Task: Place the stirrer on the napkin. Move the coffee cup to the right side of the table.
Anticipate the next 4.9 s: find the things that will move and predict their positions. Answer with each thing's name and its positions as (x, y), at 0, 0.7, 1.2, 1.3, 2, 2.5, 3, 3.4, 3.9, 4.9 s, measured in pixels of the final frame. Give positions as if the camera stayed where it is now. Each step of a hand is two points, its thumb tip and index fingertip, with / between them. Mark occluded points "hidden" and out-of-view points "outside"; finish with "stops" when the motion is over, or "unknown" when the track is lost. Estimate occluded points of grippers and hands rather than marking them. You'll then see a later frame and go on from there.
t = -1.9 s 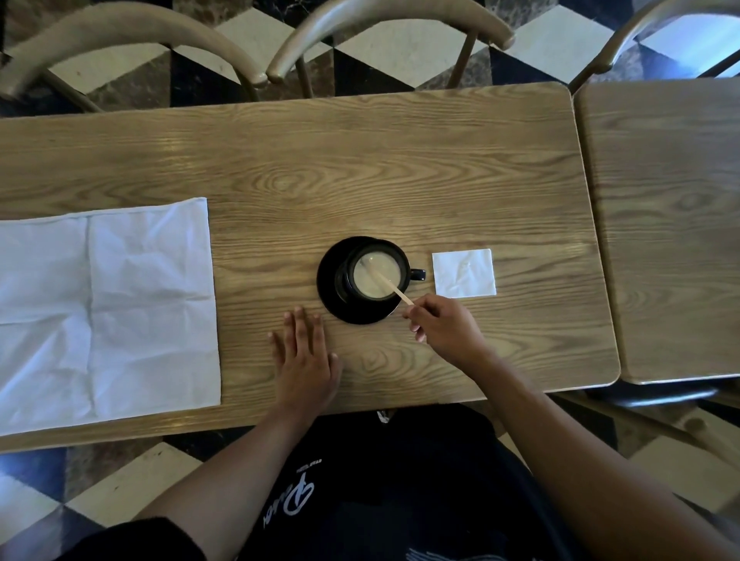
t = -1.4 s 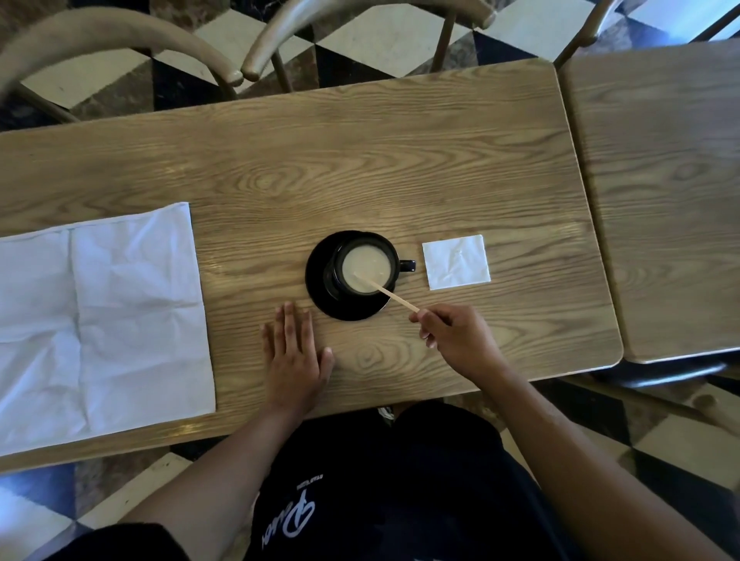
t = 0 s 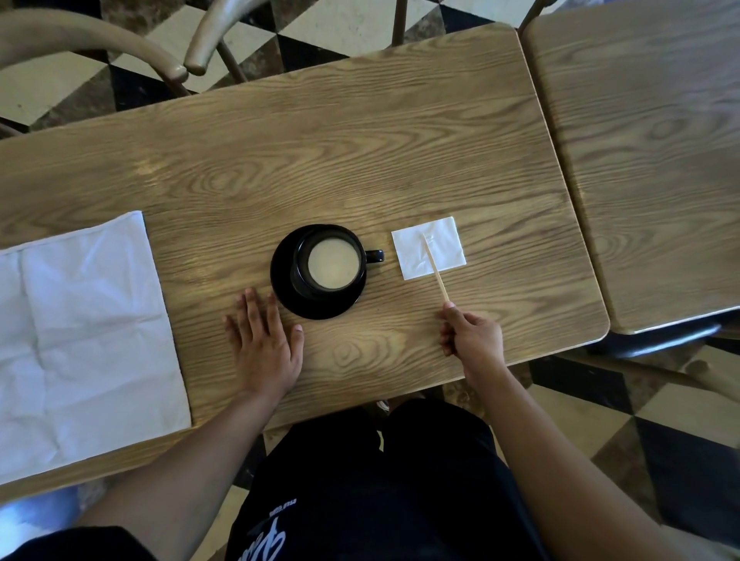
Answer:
black coffee cup: (332, 261) (332, 261) (332, 260) (332, 261) (327, 264) (317, 266) stops
left hand: (296, 330)/(265, 298) (296, 329)/(267, 297) (297, 327)/(263, 289) (296, 327)/(261, 289) (295, 328)/(259, 290) (295, 328)/(260, 290) (295, 327)/(260, 290) (296, 327)/(259, 290) (296, 327)/(260, 289) (294, 385)/(265, 355)
right hand: (446, 304)/(435, 318) (415, 285)/(405, 284) (383, 245)/(366, 246) (381, 248)/(365, 251) (371, 252)/(355, 250) (362, 253)/(349, 252) (360, 256)/(348, 256) (360, 255)/(348, 255) (360, 256)/(349, 256) (363, 365)/(362, 323)

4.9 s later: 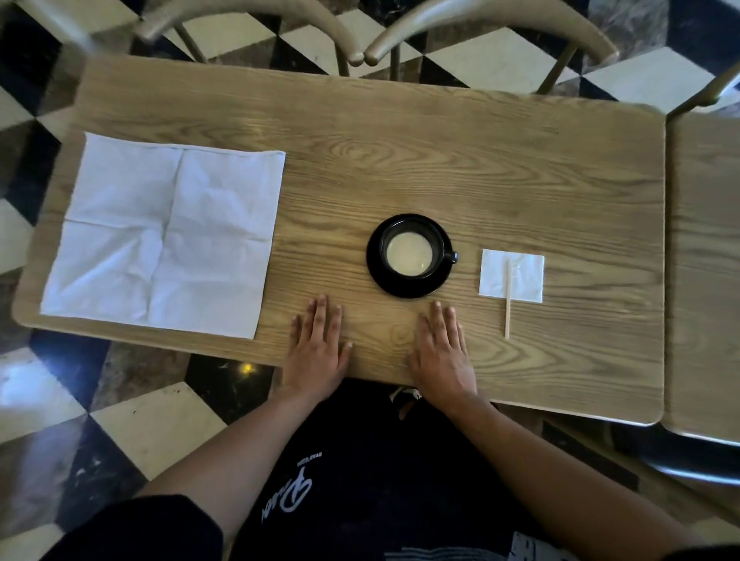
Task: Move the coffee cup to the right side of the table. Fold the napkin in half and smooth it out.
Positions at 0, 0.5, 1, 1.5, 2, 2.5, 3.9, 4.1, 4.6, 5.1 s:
left hand: (348, 342)/(333, 308) (316, 378)/(294, 343) (229, 407)/(229, 400) (189, 393)/(186, 400) (112, 318)/(101, 331) (114, 225)/(109, 232) (119, 158)/(120, 132) (134, 182)/(136, 154) (138, 191)/(134, 157) (134, 211)/(130, 176)
right hand: (415, 350)/(426, 315) (371, 375)/(380, 337) (303, 415)/(313, 407) (252, 383)/(263, 391) (203, 306)/(206, 320) (199, 237)/(200, 250) (207, 166)/(220, 142) (148, 179)/(157, 155) (252, 186)/(285, 162) (159, 213)/(179, 182)

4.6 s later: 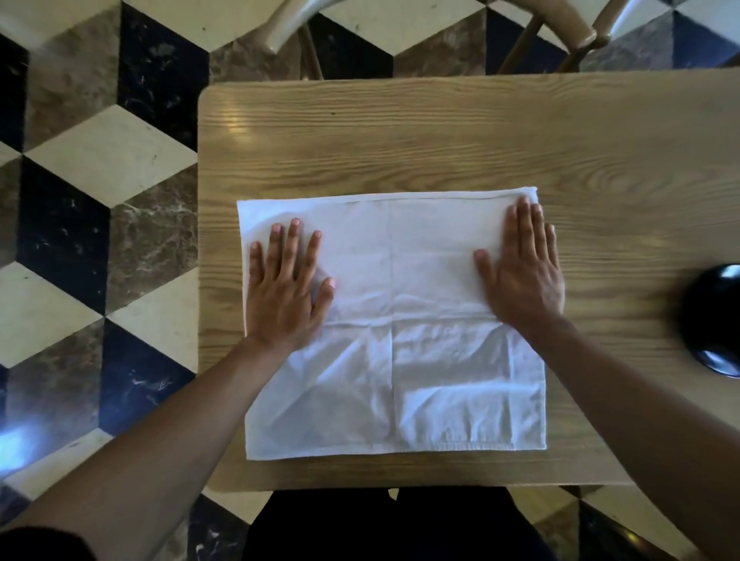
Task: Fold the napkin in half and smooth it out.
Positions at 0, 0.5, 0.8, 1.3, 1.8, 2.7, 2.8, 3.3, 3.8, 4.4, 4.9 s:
white cloth napkin: (392, 323) (392, 323) (392, 323) (392, 323) (392, 323) (392, 323) (392, 323) (392, 323) (389, 316) (392, 295) (395, 268)
left hand: (325, 280)/(310, 234) (329, 309)/(313, 263) (302, 307)/(282, 263) (340, 366)/(330, 319) (312, 379)/(297, 332) (262, 452)/(266, 432) (262, 452)/(265, 434) (257, 452)/(256, 439) (236, 396)/(235, 424) (243, 295)/(250, 307) (241, 214)/(247, 236)
right hand: (484, 251)/(524, 211) (365, 307)/(381, 260) (482, 295)/(516, 254) (397, 363)/(417, 316) (471, 374)/(503, 330) (526, 448)/(527, 430) (529, 456)/(526, 436) (546, 451)/(539, 449) (562, 412)/(563, 415) (573, 297)/(567, 303) (553, 206)/(549, 205)

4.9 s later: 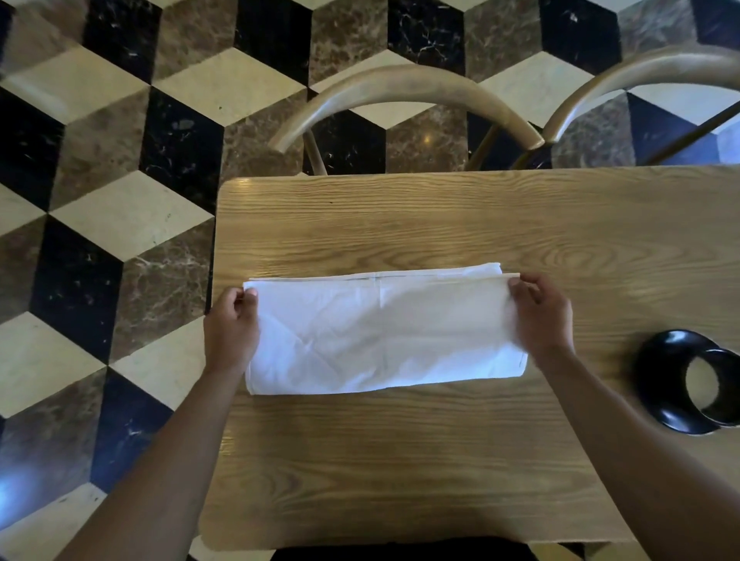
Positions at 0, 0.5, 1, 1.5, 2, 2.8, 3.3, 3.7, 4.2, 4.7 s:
left hand: (250, 288)/(254, 306) (251, 283)/(254, 296) (251, 288)/(244, 294) (311, 342)/(296, 306) (311, 347)/(285, 307) (365, 332)/(358, 294) (301, 332)/(285, 296) (372, 351)/(367, 313) (312, 351)/(293, 314) (450, 363)/(458, 356)
right hand: (515, 281)/(511, 280) (502, 266)/(503, 266) (499, 266)/(502, 269) (323, 338)/(323, 306) (373, 340)/(392, 297) (384, 324)/(392, 285) (446, 312)/(471, 272) (406, 353)/(416, 311) (453, 346)/(466, 308) (509, 361)/(521, 363)

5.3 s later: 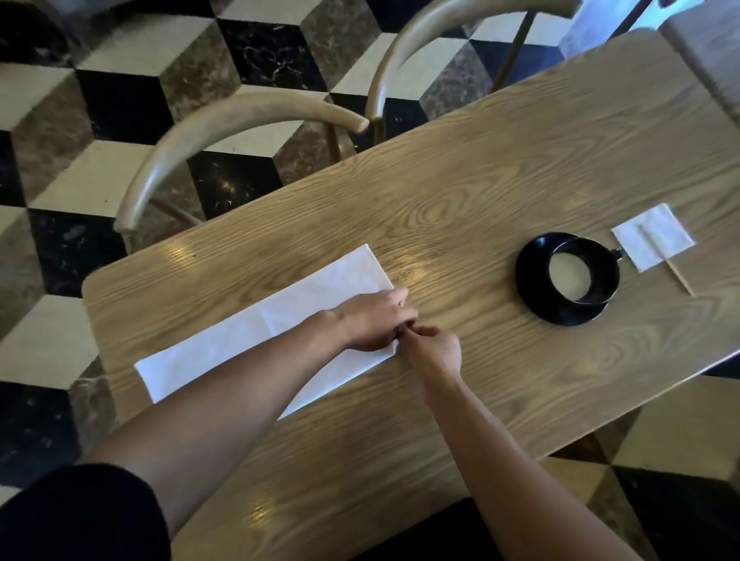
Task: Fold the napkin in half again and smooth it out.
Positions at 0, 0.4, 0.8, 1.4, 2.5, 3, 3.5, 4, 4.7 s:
white cloth napkin: (277, 335) (287, 353) (272, 364) (84, 216) (314, 418) (320, 416) (319, 383) (320, 373) (321, 370)
left hand: (396, 326)/(402, 330) (395, 314)/(391, 314) (293, 257)/(279, 263) outside (295, 560)/(292, 544) (274, 454)/(273, 467) (256, 363)/(257, 367) (254, 338)/(257, 345) (254, 330)/(254, 340)
right hand: (402, 324)/(403, 338) (393, 315)/(402, 320) (386, 305)/(380, 304) outside (409, 490)/(405, 486) (395, 409)/(395, 414) (359, 324)/(358, 325) (353, 305)/(356, 308) (350, 295)/(355, 299)

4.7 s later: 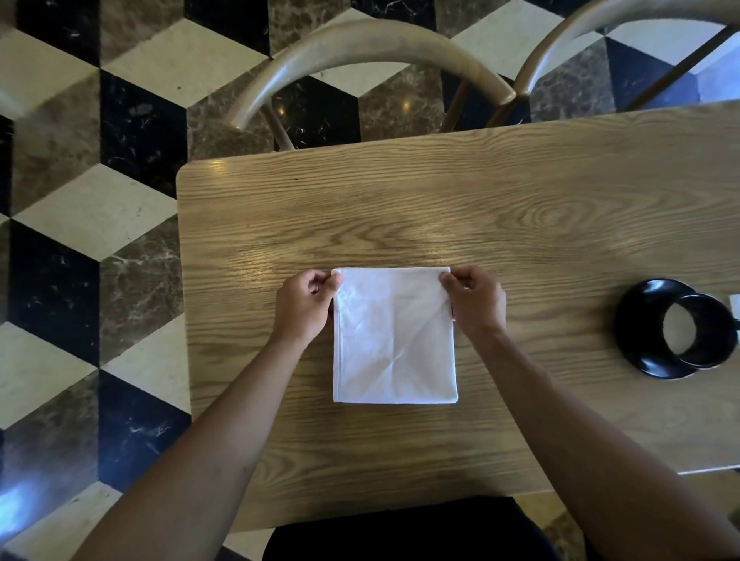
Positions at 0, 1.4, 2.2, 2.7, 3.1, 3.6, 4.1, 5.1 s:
left hand: (341, 274)/(334, 284) (394, 324)/(380, 283) (373, 358)/(359, 311) (362, 373)/(350, 326) (384, 327)/(371, 286) (383, 313)/(366, 269) (381, 310)/(367, 268) (345, 415)/(340, 385)
right hand: (445, 272)/(446, 277) (406, 320)/(415, 279) (408, 350)/(427, 308) (412, 369)/(431, 325) (396, 321)/(410, 281) (423, 306)/(455, 268) (444, 351)/(473, 309) (445, 404)/(442, 376)

